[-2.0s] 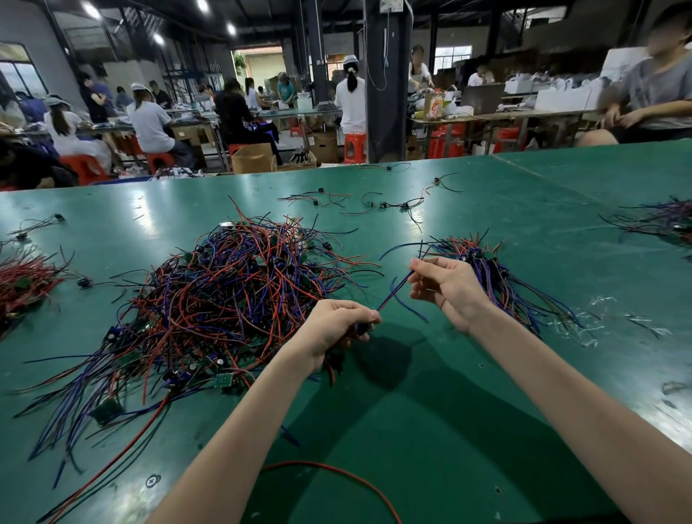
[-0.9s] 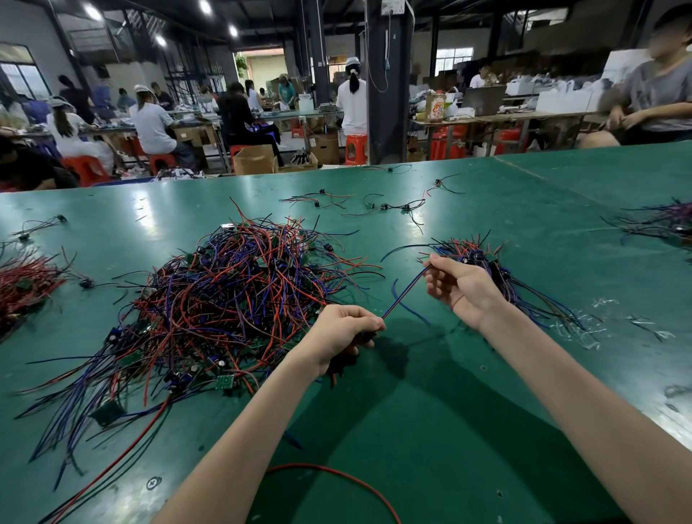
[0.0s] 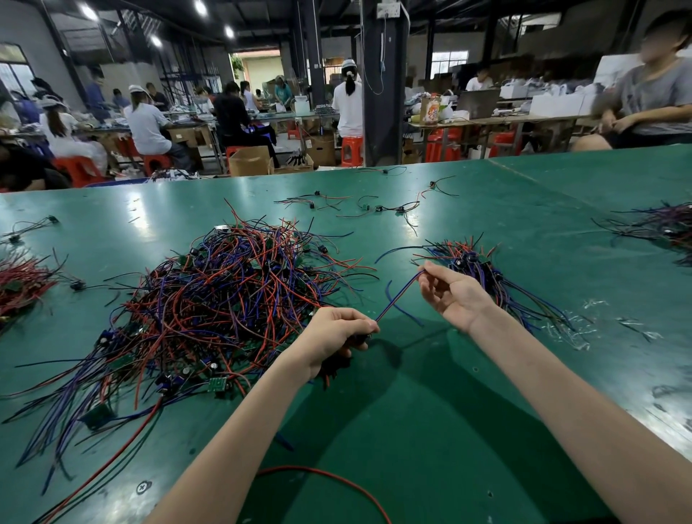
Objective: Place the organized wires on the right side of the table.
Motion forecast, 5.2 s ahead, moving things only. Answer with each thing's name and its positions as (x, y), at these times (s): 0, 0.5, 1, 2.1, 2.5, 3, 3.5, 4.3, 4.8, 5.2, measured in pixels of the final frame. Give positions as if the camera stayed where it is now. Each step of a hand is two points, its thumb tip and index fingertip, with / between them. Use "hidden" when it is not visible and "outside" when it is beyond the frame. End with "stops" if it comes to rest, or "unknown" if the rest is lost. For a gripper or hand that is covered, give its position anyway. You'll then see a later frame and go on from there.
small circuit board with red, blue and black wires: (362, 337) (364, 338) (369, 336) (372, 333) (365, 330) (365, 333) (365, 334) (345, 294) (351, 292) (352, 289)
left hand: (375, 325)/(377, 330) (377, 327)/(378, 331) (383, 325)/(385, 328) (383, 321)/(384, 327) (377, 317)/(380, 323) (378, 322)/(382, 328) (378, 321)/(383, 326) (348, 276)/(354, 276) (350, 275)/(349, 275) (360, 290)/(363, 292)
right hand: (423, 264)/(420, 271) (422, 269)/(423, 269) (422, 273)/(421, 275) (409, 275)/(407, 274) (428, 258)/(425, 265) (422, 265)/(426, 270) (424, 271)/(429, 276) (342, 316)/(339, 315) (347, 309)/(346, 308) (360, 306)/(356, 304)

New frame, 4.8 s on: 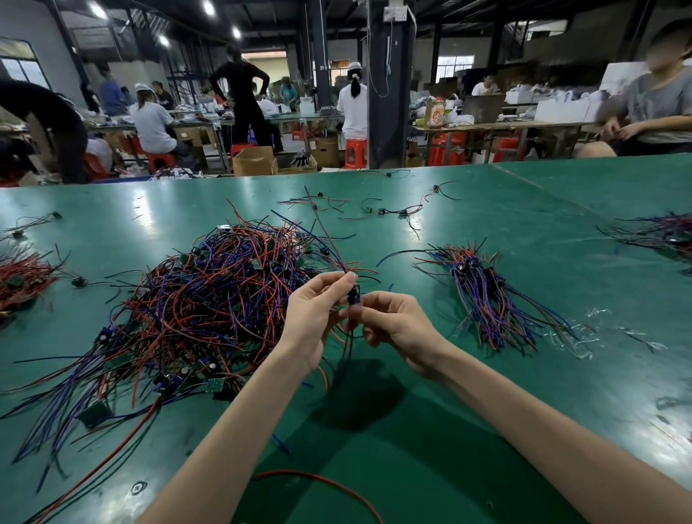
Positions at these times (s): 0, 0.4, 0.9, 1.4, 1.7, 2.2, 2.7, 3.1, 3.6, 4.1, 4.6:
small circuit board with red, blue and black wires: (353, 295) (353, 291) (347, 288) (332, 282) (322, 280) (318, 281) (310, 279) (306, 281) (303, 280) (303, 282) (301, 275)
left hand: (352, 277)/(351, 278) (361, 293)/(364, 294) (353, 288)/(356, 291) (341, 289)/(336, 283) (330, 285)/(327, 279) (325, 287)/(324, 283) (316, 286)/(316, 281) (315, 287)/(315, 284) (311, 288)/(310, 279) (312, 290)/(312, 282) (310, 281)/(307, 273)
right hand: (347, 311)/(346, 310) (361, 309)/(357, 307) (363, 311)/(358, 319) (366, 324)/(358, 333) (386, 322)/(371, 322) (399, 327)/(375, 318) (402, 328)/(381, 328) (399, 341)/(376, 342) (399, 330)/(377, 337) (393, 336)/(361, 338) (391, 334)/(371, 338)

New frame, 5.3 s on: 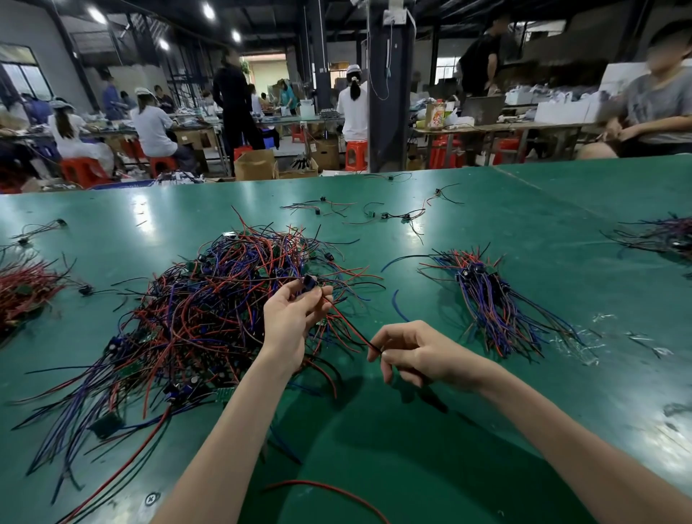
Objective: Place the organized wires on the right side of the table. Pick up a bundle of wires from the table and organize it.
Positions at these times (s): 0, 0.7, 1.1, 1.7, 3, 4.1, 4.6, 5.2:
small circuit board with red, blue and black wires: (309, 283) (305, 279) (311, 277) (374, 280) (466, 276) hidden hidden hidden
left hand: (317, 289)/(314, 282) (313, 284)/(311, 278) (320, 283)/(318, 275) (372, 301)/(373, 288) (357, 316)/(369, 312) (251, 274)/(252, 273) (260, 260)/(254, 255) (296, 228)/(283, 215)
right hand: (383, 354)/(370, 357) (378, 357)/(366, 359) (376, 364)/(363, 366) (376, 305)/(378, 310) (463, 294)/(451, 267) (395, 325)/(386, 319) stops

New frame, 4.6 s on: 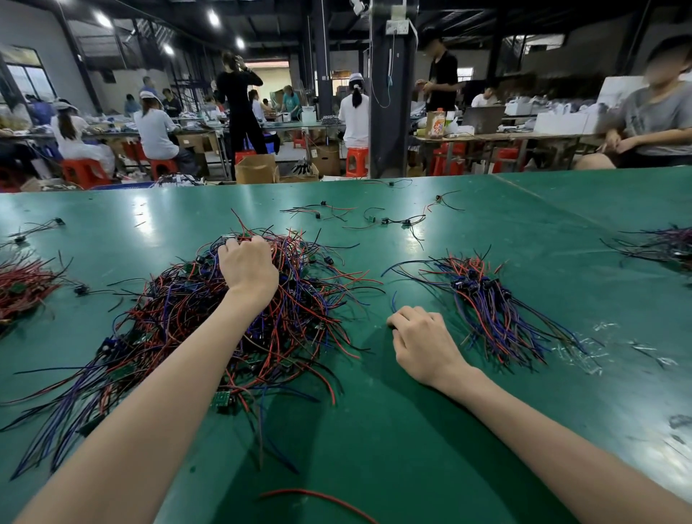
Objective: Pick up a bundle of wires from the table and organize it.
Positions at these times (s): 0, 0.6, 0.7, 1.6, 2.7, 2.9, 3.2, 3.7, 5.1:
small green circuit board with thin wires: hidden (286, 225) (304, 232) (376, 251) (369, 220) stops
small circuit board with red and black wires: hidden hidden hidden hidden hidden (269, 272) (295, 194) (356, 303) (371, 294)
left hand: (259, 261)/(253, 256) (297, 229)/(283, 216) (315, 240)/(306, 226) (344, 311)/(350, 297) (331, 328)/(344, 332) (331, 329)/(344, 333) (331, 325)/(343, 329) (339, 297)/(347, 292) (363, 315)/(360, 304)
right hand: (395, 328)/(388, 324) (395, 329)/(386, 323) (395, 328)/(383, 321) (382, 242)/(382, 246) (251, 270)/(264, 262) (267, 281)/(266, 271) (295, 201)/(293, 195) (361, 315)/(362, 298) (367, 302)/(370, 291)

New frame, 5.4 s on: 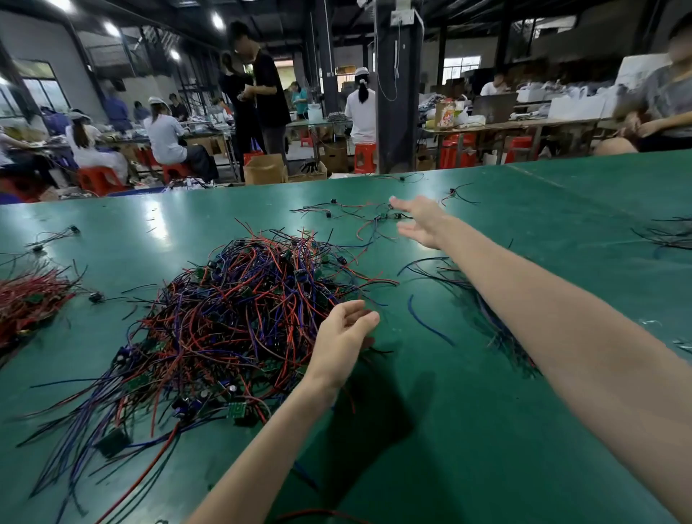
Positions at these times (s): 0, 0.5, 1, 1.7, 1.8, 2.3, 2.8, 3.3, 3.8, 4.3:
small circuit board with red and black wires: hidden (285, 280) (358, 269) (393, 301) (396, 297) (395, 315) (399, 263) (438, 213) stops
small circuit board with long red and blue wires: hidden hidden hidden hidden hidden hidden hidden (340, 262) (335, 283) (371, 315)
left hand: (373, 314)/(367, 301) (351, 325)/(355, 309) (338, 302)/(332, 272) (382, 326)/(389, 312) (388, 333)/(396, 315) (379, 341)/(395, 326) (359, 321)/(362, 288) (359, 337)/(367, 326) (336, 333)/(336, 319) (356, 305)/(367, 301)
right hand: (386, 205)/(411, 202) (281, 278)/(284, 275) (363, 272)/(364, 257) (400, 315)/(388, 280) (405, 313)/(390, 278) (395, 318)/(390, 296) (396, 259)/(393, 248) (344, 268)/(343, 264) (332, 285)/(333, 279) (371, 316)/(361, 306)

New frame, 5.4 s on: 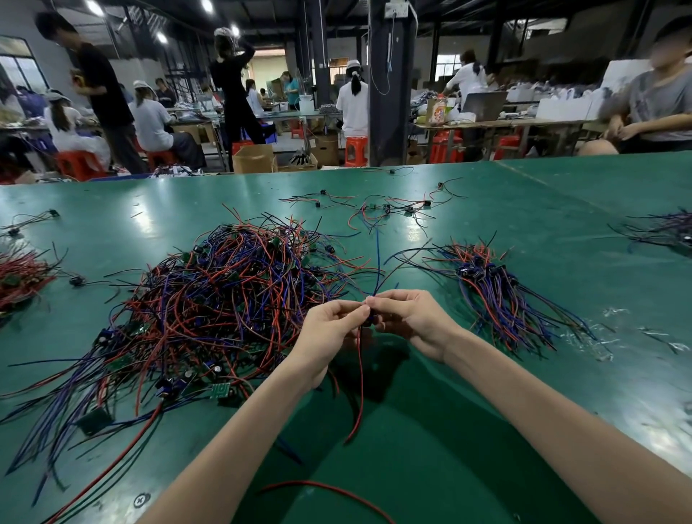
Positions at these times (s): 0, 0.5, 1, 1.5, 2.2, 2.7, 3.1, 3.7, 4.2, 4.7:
small circuit board with long red and blue wires: (369, 317) (369, 326) (364, 331) (364, 336) (368, 342) stops
left hand: (367, 310)/(371, 310) (368, 320)/(375, 318) (369, 318)/(366, 327) (371, 323)/(374, 330) (381, 327)/(382, 339) (378, 329)/(378, 340) (377, 329)/(379, 339) (377, 328)/(379, 337) (384, 328)/(386, 337) (381, 331)/(387, 341)
right hand: (367, 303)/(366, 305) (369, 298)/(368, 302) (359, 289)/(361, 298) (364, 285)/(371, 298) (396, 269)/(399, 278) (404, 268)/(407, 272) (408, 267)/(406, 272) (408, 263)/(410, 269) (414, 260)/(418, 266) (415, 261)/(419, 265)

